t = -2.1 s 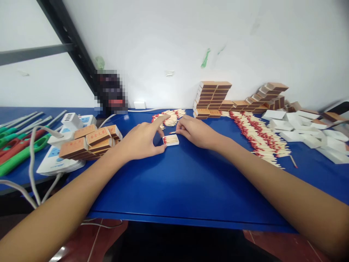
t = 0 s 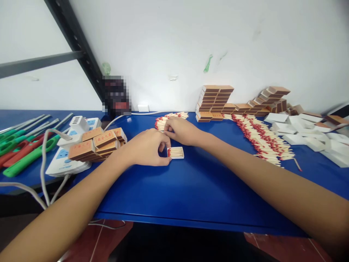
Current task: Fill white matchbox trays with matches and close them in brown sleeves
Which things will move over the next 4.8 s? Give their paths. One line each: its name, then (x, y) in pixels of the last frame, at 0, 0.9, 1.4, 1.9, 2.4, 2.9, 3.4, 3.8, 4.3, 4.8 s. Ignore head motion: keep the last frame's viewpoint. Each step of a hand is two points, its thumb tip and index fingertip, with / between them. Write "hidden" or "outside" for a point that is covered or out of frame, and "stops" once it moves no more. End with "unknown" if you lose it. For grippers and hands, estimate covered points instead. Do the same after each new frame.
white matchbox tray: (176, 153) (181, 149) stops
red-tipped match: hidden (188, 138) (188, 139) (187, 139) (181, 146) hidden hidden hidden hidden hidden
red-tipped match: hidden hidden hidden hidden hidden hidden (190, 135) (189, 136) (185, 137) (180, 145)
left hand: (168, 158)/(167, 154) (175, 155)/(174, 149) stops
right hand: (166, 132)/(167, 134) (194, 136)/(194, 138) (193, 137)/(193, 138) (191, 137)/(194, 139) (184, 143)/(187, 146) (183, 144)/(189, 147) (195, 133)/(194, 135) (194, 135)/(196, 137) (190, 137)/(192, 140) (185, 143)/(188, 145)

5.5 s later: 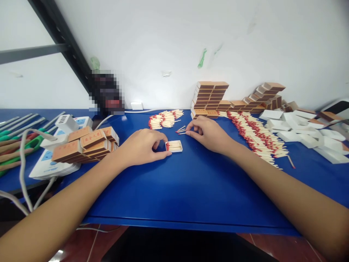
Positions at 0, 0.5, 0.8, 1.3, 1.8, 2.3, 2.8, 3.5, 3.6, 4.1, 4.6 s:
red-tipped match: (182, 133) (181, 133) (171, 135) (171, 135) (172, 135) hidden hidden hidden hidden hidden hidden
right hand: (187, 132)/(187, 133) (185, 133)/(187, 135) (183, 135)/(180, 137) (185, 135)/(188, 138) (179, 136)/(171, 137) (184, 132)/(185, 135) (177, 138)/(179, 141) (178, 138)/(181, 142) (177, 141)/(179, 146) (188, 132)/(194, 135) (192, 136)/(196, 137)

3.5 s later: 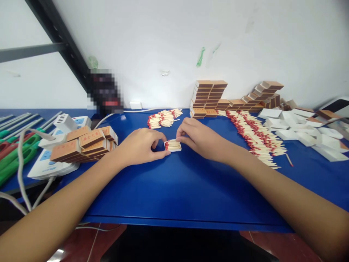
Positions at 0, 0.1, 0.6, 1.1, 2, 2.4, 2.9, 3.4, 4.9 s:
brown matchbox sleeve: hidden hidden hidden hidden hidden hidden hidden (236, 106) (195, 144)
right hand: (176, 137)/(180, 141) (175, 141)/(178, 145) (187, 132)/(193, 134) (191, 135)/(195, 137) (222, 108)/(221, 108) (222, 107)/(220, 103) (219, 108)/(222, 104) (226, 109)/(225, 109) (194, 151)/(190, 140)

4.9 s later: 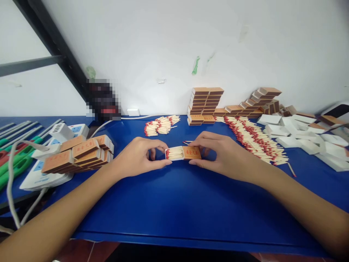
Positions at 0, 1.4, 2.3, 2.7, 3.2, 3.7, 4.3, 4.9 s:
brown matchbox sleeve: (192, 153) (192, 150) (192, 152) (189, 153) (177, 174) (198, 142) (220, 114) (220, 110)
left hand: (170, 162)/(168, 153) (171, 159)/(173, 143) (173, 162)/(174, 146) (179, 172)/(177, 146) (186, 205)/(190, 148) (180, 167)/(178, 147) (163, 142)/(163, 139) (158, 138)/(158, 135)
right hand: (191, 160)/(187, 149) (188, 159)/(185, 147) (187, 161)/(185, 149) (182, 164)/(179, 152) (177, 173)/(166, 172) (195, 148)/(194, 137) (212, 118)/(212, 114) (237, 109)/(234, 110)

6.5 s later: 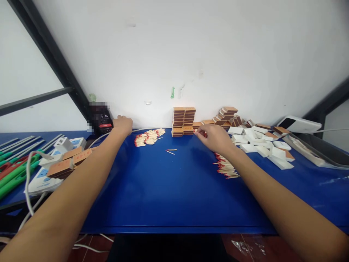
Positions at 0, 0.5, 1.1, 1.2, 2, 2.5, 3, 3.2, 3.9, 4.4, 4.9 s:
white matchbox tray: hidden (147, 133) (158, 155) (159, 155) (167, 157) (168, 159) (165, 167) (165, 173) (161, 170) (161, 165) (162, 163)
pair of red-tipped matches: (171, 151) (171, 151) (170, 152) (171, 152) (171, 153) (170, 161) hidden hidden hidden hidden hidden
small bunch of red-tipped matches: hidden hidden hidden hidden hidden hidden hidden hidden (153, 149) (172, 152) (173, 156)
left hand: (132, 132)/(129, 127) (152, 134)/(150, 137) (160, 156)/(154, 152) (165, 161)/(155, 154) (164, 163)/(165, 154) (167, 165)/(164, 158) (165, 175)/(160, 169) (166, 183)/(162, 174) (163, 178)/(159, 171) (162, 171)/(158, 166) (161, 170)/(159, 163)
right hand: (196, 133)/(198, 136) (193, 136)/(195, 140) (174, 152)/(177, 154) (176, 151)/(178, 154) (177, 151)/(178, 154) (176, 158)/(177, 161) (166, 152)/(167, 154) (153, 145)/(153, 146) (155, 149)/(157, 149) (175, 152)/(180, 155) (176, 155)/(180, 158)

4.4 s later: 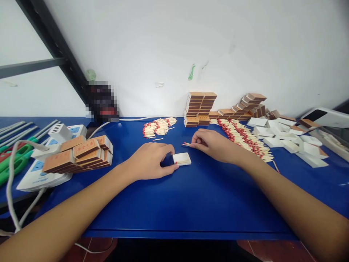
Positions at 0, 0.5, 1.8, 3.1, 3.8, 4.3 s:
white matchbox tray: (182, 159) (182, 158) (183, 159) (187, 171) (162, 147) (160, 147)
left hand: (178, 165)/(172, 159) (176, 164)/(173, 156) (176, 165)/(173, 156) (181, 178)/(174, 170) (158, 153)/(153, 149) (156, 152)/(150, 149)
right hand: (191, 144)/(195, 147) (192, 148)/(196, 151) (187, 149)/(194, 153) (163, 141)/(165, 143) (166, 143)/(168, 145) (164, 137)/(166, 138)

